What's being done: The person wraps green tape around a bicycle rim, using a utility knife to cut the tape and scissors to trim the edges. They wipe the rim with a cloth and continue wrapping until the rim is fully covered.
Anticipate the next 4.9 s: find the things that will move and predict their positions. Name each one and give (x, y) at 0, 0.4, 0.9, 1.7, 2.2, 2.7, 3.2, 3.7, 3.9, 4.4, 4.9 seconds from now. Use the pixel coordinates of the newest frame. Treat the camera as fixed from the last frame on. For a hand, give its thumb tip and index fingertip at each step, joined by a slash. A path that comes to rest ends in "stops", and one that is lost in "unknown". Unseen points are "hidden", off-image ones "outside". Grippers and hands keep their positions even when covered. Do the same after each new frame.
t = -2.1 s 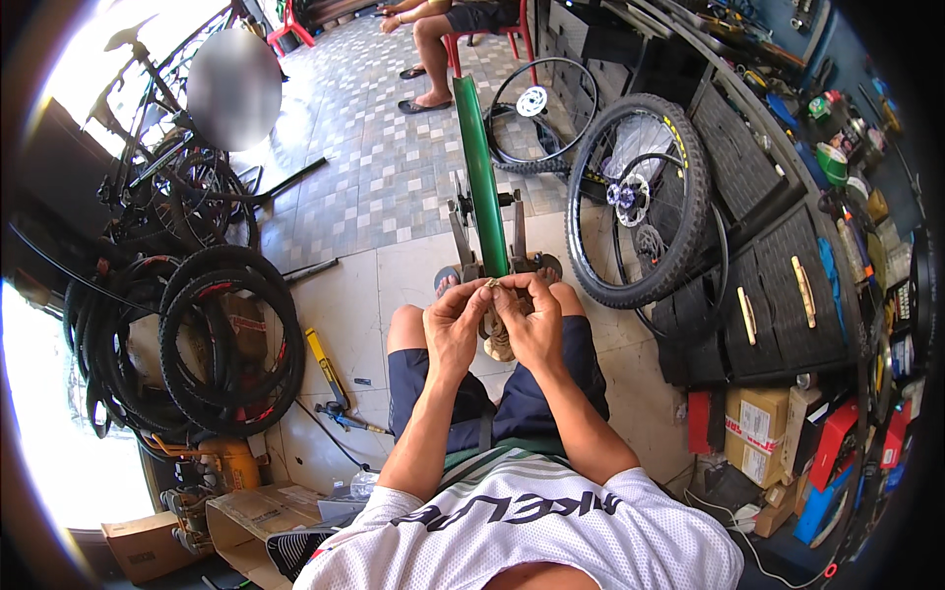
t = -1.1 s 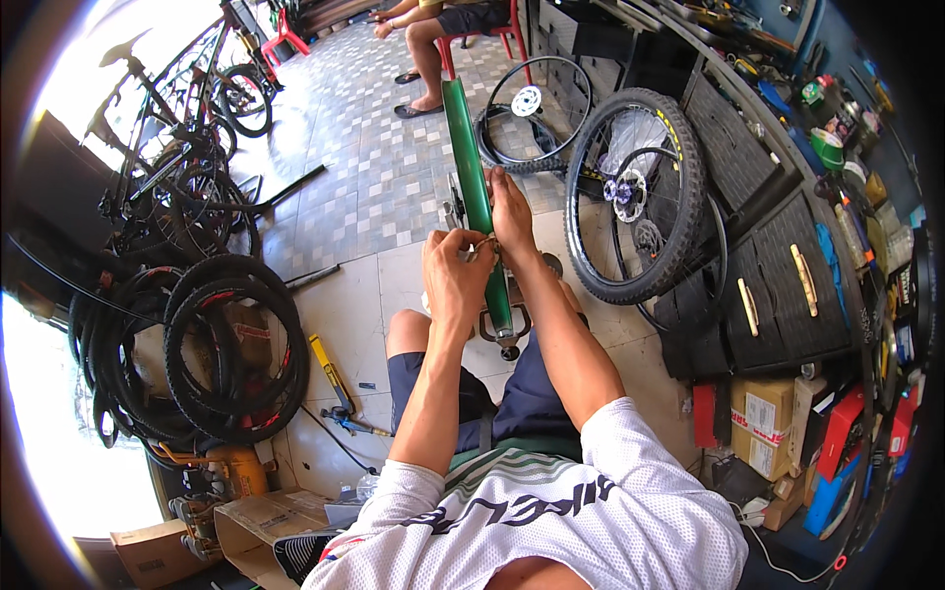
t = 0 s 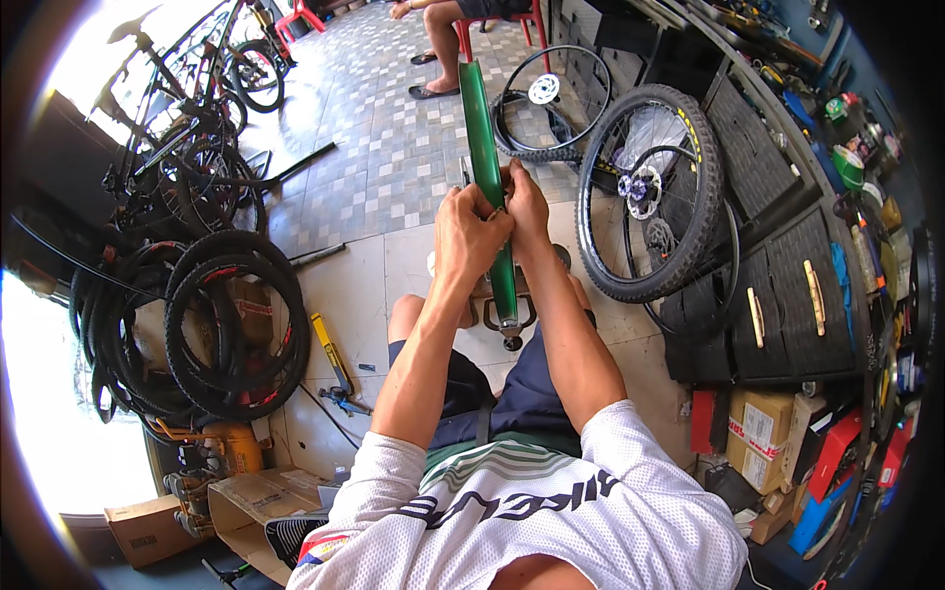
stained beige cloth: (476, 226) (473, 220) (456, 151) (481, 208) (473, 197) (466, 186) (457, 144) (454, 149) (468, 158) (464, 153) (464, 138)
left hand: (503, 215)/(486, 219) (495, 163)/(477, 169) (494, 100)/(480, 105) (498, 202)/(486, 197) (502, 188)/(480, 186) (498, 145)/(473, 143) (487, 105)/(478, 103) (491, 104)/(477, 105) (501, 116)/(485, 121) (496, 112)/(481, 115) (490, 97)/(475, 103)
right hand: (517, 163)/(492, 176) (516, 187)/(497, 198) (525, 240)/(509, 256) (530, 140)/(504, 141) (515, 126)/(487, 135) (517, 160)/(489, 168) (521, 221)/(498, 237) (522, 261)/(508, 268) (495, 191)/(516, 177) (483, 237)/(514, 223) (494, 310)/(517, 295)

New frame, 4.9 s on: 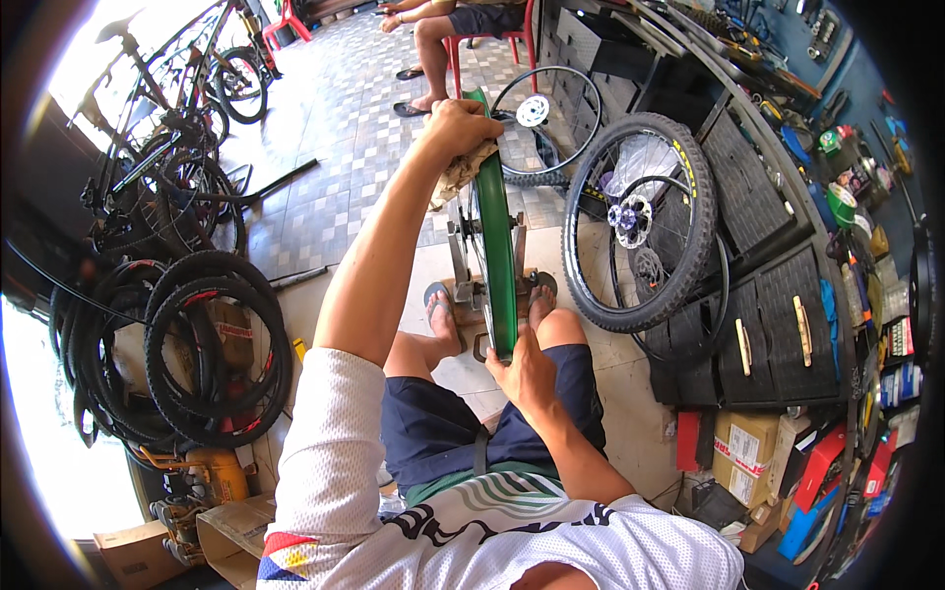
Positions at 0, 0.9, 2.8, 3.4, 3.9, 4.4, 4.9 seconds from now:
stained beige cloth: (461, 173) (463, 193) (461, 184) (462, 177) (463, 186) (456, 171) (460, 180)
right hand: (489, 350)/(512, 335) (483, 275)/(512, 259) (488, 342)/(510, 332) (488, 348)/(514, 315) (478, 255)/(511, 225) (488, 346)/(508, 330) (485, 347)/(516, 305)

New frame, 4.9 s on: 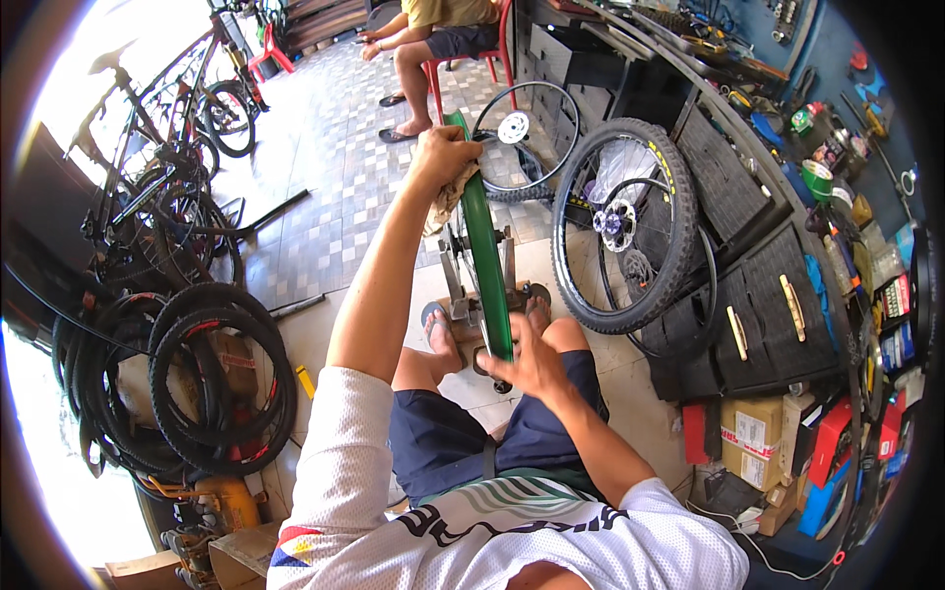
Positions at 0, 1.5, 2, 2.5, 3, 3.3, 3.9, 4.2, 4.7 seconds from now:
stained beige cloth: (447, 199) (450, 221) (459, 226) (451, 214) (446, 211) (443, 194) (477, 385) (579, 383) (628, 402)
left hand: (472, 150)/(460, 156) (476, 166)/(460, 170) (480, 177)/(460, 181) (474, 161)/(456, 167) (473, 156)/(455, 162) (465, 139)/(462, 141) (469, 333)/(467, 349) (494, 332)/(484, 321) (488, 271)/(486, 271)
right hand: (483, 357)/(510, 315) (469, 287)/(502, 250) (483, 345)/(505, 328) (475, 347)/(501, 314) (481, 331)/(507, 316) (492, 376)/(510, 361) (504, 419)/(511, 368) (579, 384)/(579, 374) (629, 399)/(633, 393)

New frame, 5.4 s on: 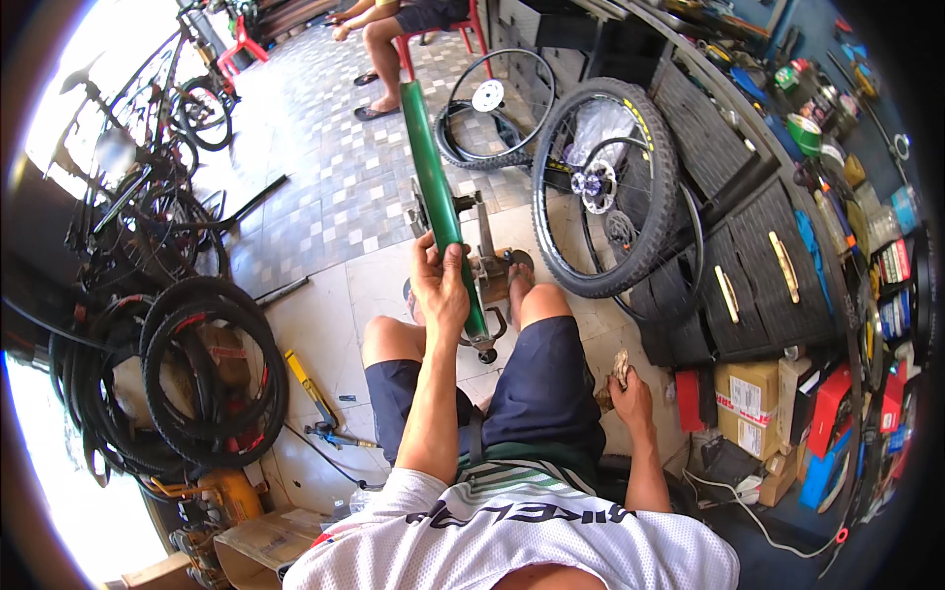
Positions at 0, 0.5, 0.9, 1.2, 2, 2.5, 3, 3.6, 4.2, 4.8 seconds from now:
bicycle wheel with green-taped rim: (440, 209) (459, 212) (463, 210) (452, 212) (451, 223) (445, 225) (433, 218) (457, 216) (442, 216) (452, 218)
stained beige cloth: (616, 376) (609, 417) (670, 425) (661, 432) (661, 432) (647, 436) (652, 378) hidden hidden hidden
left hand: (448, 246)/(438, 236) (423, 245)/(423, 245) (430, 249)/(427, 246) (423, 255)/(419, 250) (426, 257)/(403, 244) (387, 222)/(376, 236) (390, 225)/(384, 231) (449, 226)/(443, 227) (459, 231)/(447, 227) (465, 240)/(449, 235)
right hand: (608, 377)/(618, 372) (600, 427)/(609, 422) (655, 428)/(667, 428) (735, 315)/(741, 298) (668, 382)/(671, 371) (624, 426)/(637, 427) (656, 404)/(650, 394) unknown

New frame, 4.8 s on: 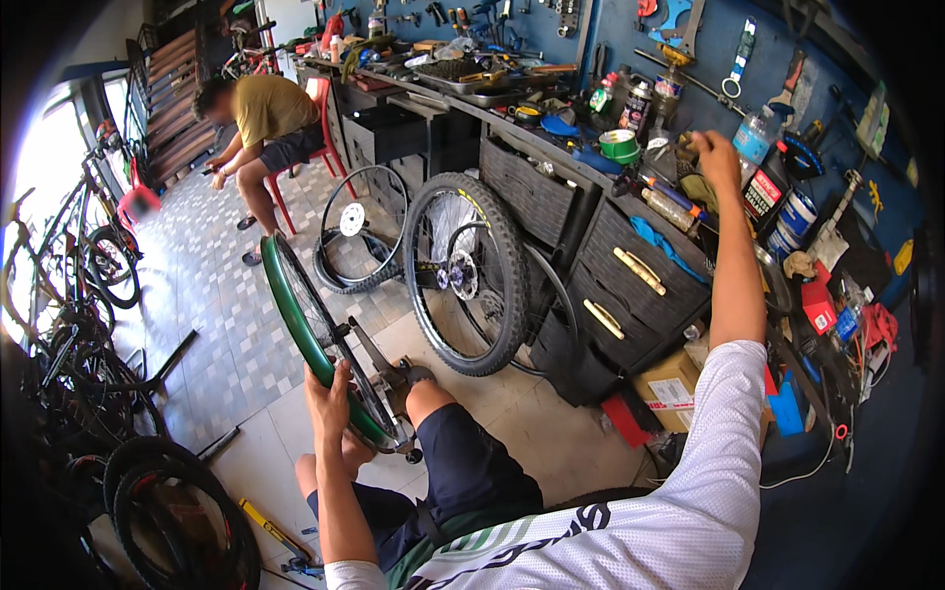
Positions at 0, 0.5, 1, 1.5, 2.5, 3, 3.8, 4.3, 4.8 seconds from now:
bicycle wheel with green-taped rim: (328, 347) (305, 333) (305, 333) (305, 333) (320, 338) stops
large gray-handled scissors: (688, 150) (485, 244) (340, 372) (391, 383) (458, 322) (478, 325) (493, 347) (488, 355) (496, 347)
left hand: (343, 362)/(331, 361) (369, 368)/(353, 335) (367, 406)/(360, 395) (363, 403)/(352, 387) (384, 436)/(359, 422) (372, 426)/(362, 418) (291, 334)/(294, 338) (280, 318)/(287, 322) (341, 406)/(341, 400)
right hand: (694, 132)/(700, 136) (508, 161)/(511, 182) (338, 326)/(344, 323) (390, 382)/(393, 376) (439, 341)/(446, 306) (454, 328)/(461, 305) (467, 357)/(469, 345) (484, 349)/(463, 347) (475, 350)/(474, 342)

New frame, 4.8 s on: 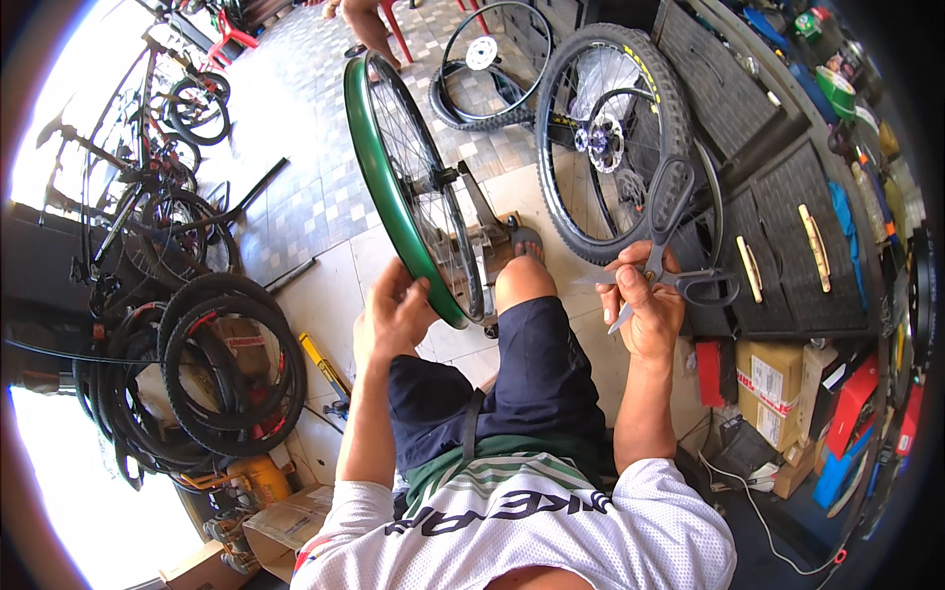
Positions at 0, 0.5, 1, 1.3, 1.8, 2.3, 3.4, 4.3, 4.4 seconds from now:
large gray-handled scissors: (653, 274) (635, 271) (633, 274) (634, 276) (630, 277) (630, 274) (631, 277) (612, 291) (613, 293)
left hand: (426, 277)/(429, 267) (467, 335)/(455, 303) (414, 275)/(404, 250) (430, 294)/(425, 275) (442, 333)/(452, 319) (427, 274)/(425, 270) (413, 225)/(389, 196) (411, 242)/(407, 230) (409, 242)/(407, 231)
right hand: (626, 269)/(625, 254) (603, 270)/(603, 258) (602, 273)/(602, 262) (605, 274)/(604, 262) (600, 275)/(601, 265) (597, 275)/(602, 259) (597, 279)/(603, 260) (582, 299)/(583, 284) (582, 300)/(583, 284)

